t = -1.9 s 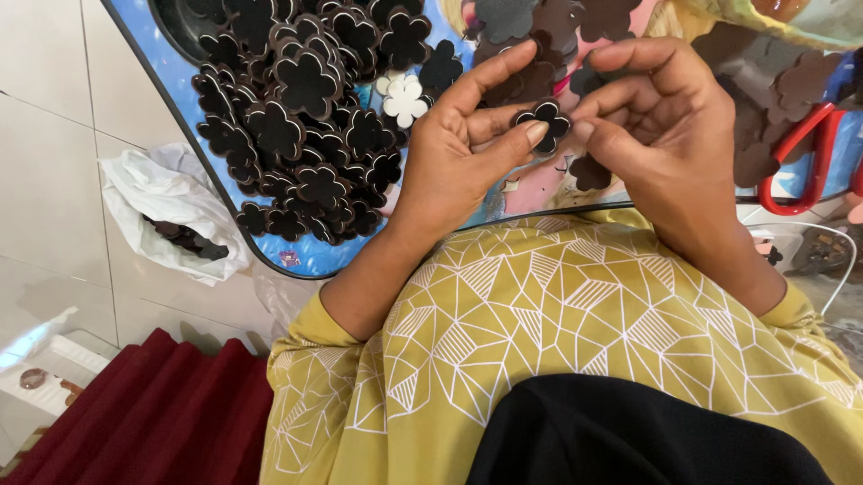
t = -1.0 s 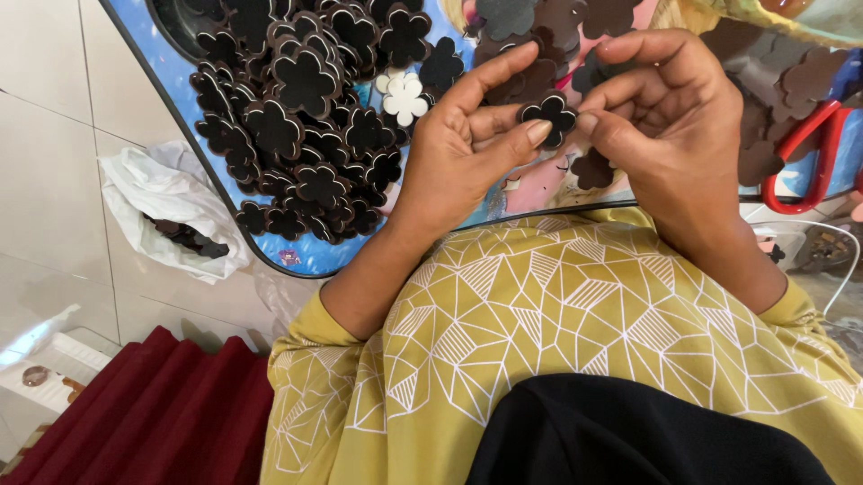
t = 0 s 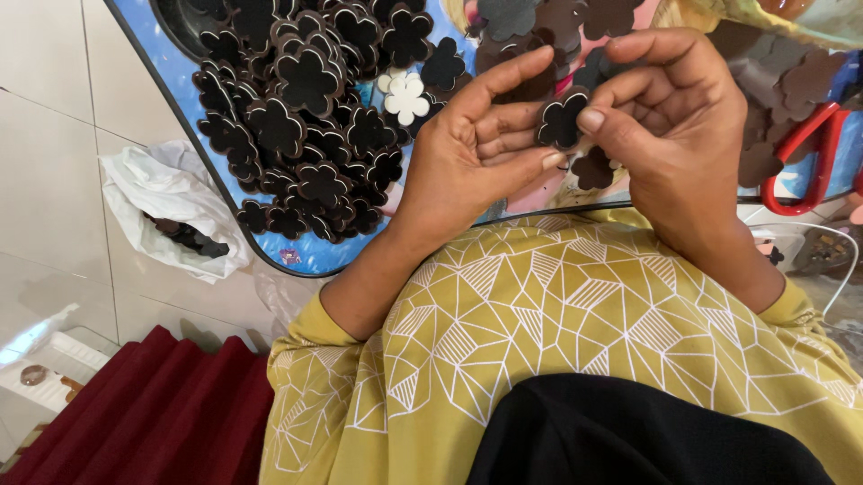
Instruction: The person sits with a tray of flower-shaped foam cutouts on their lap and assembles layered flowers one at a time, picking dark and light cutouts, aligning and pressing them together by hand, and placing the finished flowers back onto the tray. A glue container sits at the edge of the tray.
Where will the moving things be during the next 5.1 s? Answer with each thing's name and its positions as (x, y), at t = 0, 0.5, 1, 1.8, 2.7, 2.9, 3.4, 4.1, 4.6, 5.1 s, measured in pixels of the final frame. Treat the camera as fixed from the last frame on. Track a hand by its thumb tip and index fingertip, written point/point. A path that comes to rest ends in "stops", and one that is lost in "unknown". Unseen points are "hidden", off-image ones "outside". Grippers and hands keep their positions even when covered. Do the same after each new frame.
layered black, white and brown flower: (562, 121) (573, 145) (562, 148) hidden hidden hidden hidden hidden hidden hidden
black flower cutout with white backing: (442, 65) (442, 65) (442, 65) (442, 65) (442, 65) (442, 65) (510, 130) (549, 161) (544, 162) (549, 184)
left hand: (552, 163)/(540, 60) (556, 168)/(544, 86) (543, 162)/(538, 94) (427, 115)/(426, 77) (462, 117)/(449, 79) (460, 117)/(449, 79) (479, 137)/(471, 87) (517, 167)/(513, 103) (516, 165)/(512, 101) (527, 174)/(529, 113)
right hand: (595, 118)/(625, 58) (594, 135)/(622, 79) (595, 153)/(621, 71) (723, 115)/(773, 55) (696, 95)/(754, 26) (693, 94)/(753, 33) (691, 136)/(769, 103) (580, 193)/(555, 171) (572, 186)/(544, 168) (574, 173)/(593, 174)

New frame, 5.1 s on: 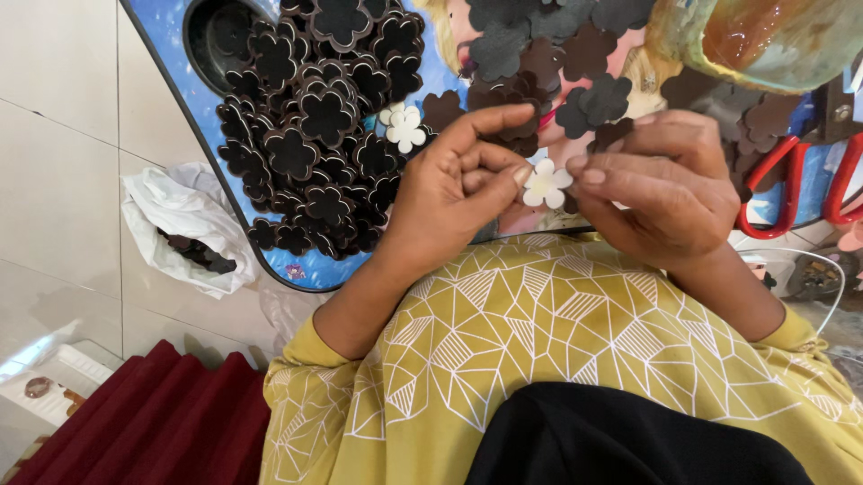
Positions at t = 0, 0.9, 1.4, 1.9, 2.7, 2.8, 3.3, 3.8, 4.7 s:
black flower cutout with white backing: (546, 185) (601, 150) (557, 175) (551, 179) (545, 179) (545, 179) (544, 178) (540, 171) (546, 175)
brown flower cutout: hidden (483, 127) (534, 170) (543, 176) (542, 180) (542, 180) (543, 179) (540, 172) (546, 176)
left hand: (523, 174)/(525, 110) (488, 125)/(473, 112) (521, 161)/(549, 135) (527, 165)/(554, 135) (514, 152)/(544, 118) (513, 152)/(542, 119) (533, 187)/(543, 119) (530, 177)/(536, 111) (530, 177)/(528, 104)
right hand: (573, 171)/(593, 169) (625, 157)/(666, 133) (589, 168)/(607, 128) (579, 173)/(593, 129) (575, 171)/(587, 125) (573, 172)/(588, 124) (572, 169)/(586, 124) (578, 166)/(599, 113) (569, 170)/(592, 119)

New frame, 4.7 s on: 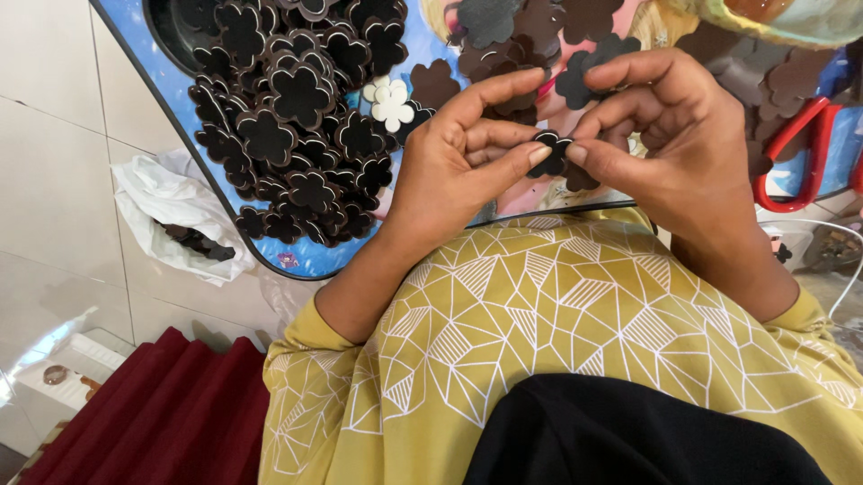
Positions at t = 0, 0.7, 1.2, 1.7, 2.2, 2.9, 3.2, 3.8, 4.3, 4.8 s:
black flower cutout with white backing: (552, 154) (551, 150) (551, 145) (549, 144) (550, 151) (426, 68) (357, 22) stops
brown flower cutout: (434, 84) (434, 84) (434, 84) (434, 84) (434, 84) (434, 84) (434, 84) (434, 84) (434, 84) (506, 90)
left hand: (534, 156)/(532, 75) (536, 153)/(533, 76) (539, 166)/(530, 73) (536, 163)/(531, 75) (540, 160)/(536, 75) (412, 56)/(396, 1) (444, 82)/(435, 31) (448, 95)/(436, 50) (436, 95)/(438, 45) (474, 105)/(441, 14)
right hand: (577, 147)/(602, 91) (571, 156)/(589, 88) (571, 145)/(591, 89) (576, 147)/(594, 86) (570, 155)/(594, 88) (670, 116)/(734, 48) (737, 95)/(824, 13) (703, 64)/(770, 3) (704, 129)/(796, 37) (709, 150)/(762, 110)

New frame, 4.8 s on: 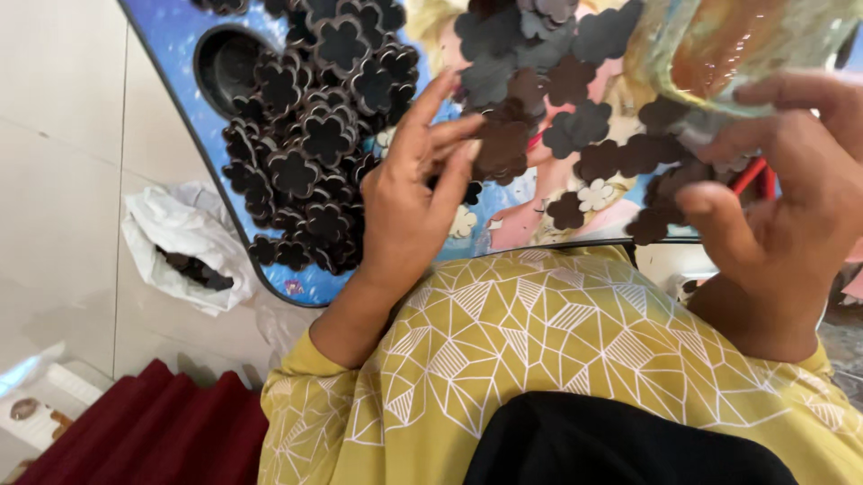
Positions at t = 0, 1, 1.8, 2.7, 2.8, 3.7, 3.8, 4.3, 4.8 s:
black flower cutout with white backing: (469, 191) (469, 191) (492, 170) (490, 162) (495, 164) (500, 173) (502, 175) (501, 175) (507, 181)
brown flower cutout: (496, 140) (516, 163) stops
left hand: (468, 152)/(441, 78) (455, 200)/(449, 179) (467, 187)/(468, 158) (467, 169)/(464, 110) (471, 170)/(467, 110) (474, 171)/(466, 107) (475, 173)/(467, 110) (480, 176)/(470, 111) (484, 173)/(480, 110)
right hand: (667, 194)/(712, 162) (562, 177)/(559, 149) (555, 193)/(550, 168) (532, 189)/(508, 171) (530, 186)/(501, 170) (560, 181)/(538, 171) (564, 180)/(540, 166) (520, 180)/(502, 170) (551, 171)/(550, 171)

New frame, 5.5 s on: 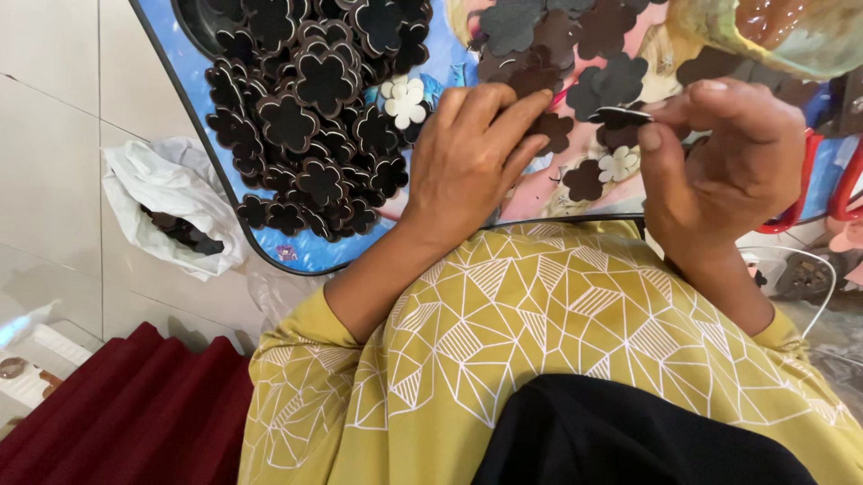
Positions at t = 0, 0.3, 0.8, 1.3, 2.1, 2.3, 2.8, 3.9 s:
black flower cutout with white backing: (622, 116) (609, 122) (588, 124) (562, 137) (556, 133) (553, 133) stops
left hand: (540, 141)/(544, 96) (541, 142)/(545, 123) (520, 142)/(533, 93) (525, 143)/(539, 90) (542, 151)/(537, 76) (540, 149)/(533, 75) (532, 145)/(526, 76) (544, 148)/(541, 84)
right hand: (653, 129)/(710, 103) (645, 136)/(698, 107) (627, 120)/(663, 82) (599, 131)/(625, 80) (590, 121)/(617, 73) (587, 121)/(617, 73) (594, 120)/(621, 67) (582, 138)/(613, 81)

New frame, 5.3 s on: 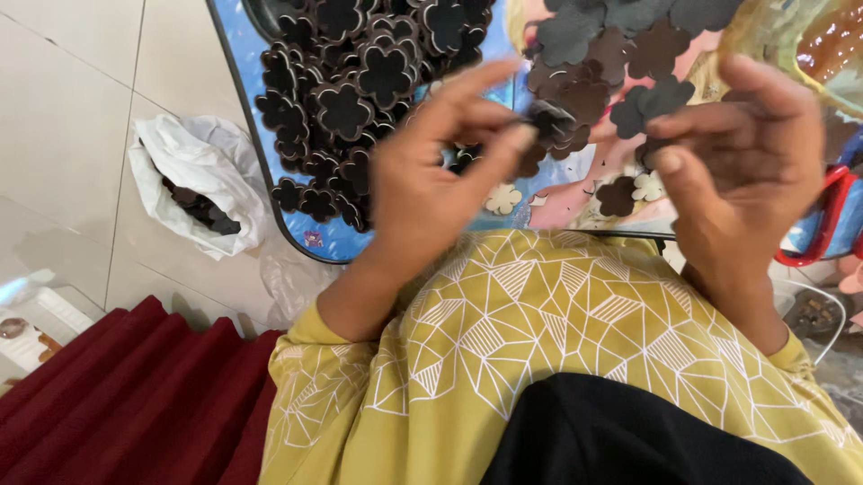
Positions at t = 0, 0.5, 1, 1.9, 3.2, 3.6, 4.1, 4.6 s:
black flower cutout with white backing: (546, 124) (401, 36) stops
brown flower cutout: (546, 125) (401, 36) stops
black flower cutout with white backing: hidden hidden hidden hidden hidden (543, 152) (560, 158) (559, 162)
left hand: (519, 134)/(501, 68) (510, 121)/(516, 82) (524, 165)/(529, 119) (516, 168)/(514, 122) (520, 207)/(535, 165) (523, 156)/(533, 108) (538, 153)/(542, 87) (538, 155)/(540, 84)
right hand: (663, 151)/(733, 85) (770, 139)/outside (760, 126)/(818, 84) (793, 179)/(807, 132) (647, 223)/(691, 164) (582, 201)/(576, 178) (586, 183)/(564, 162) (584, 179)/(564, 152)

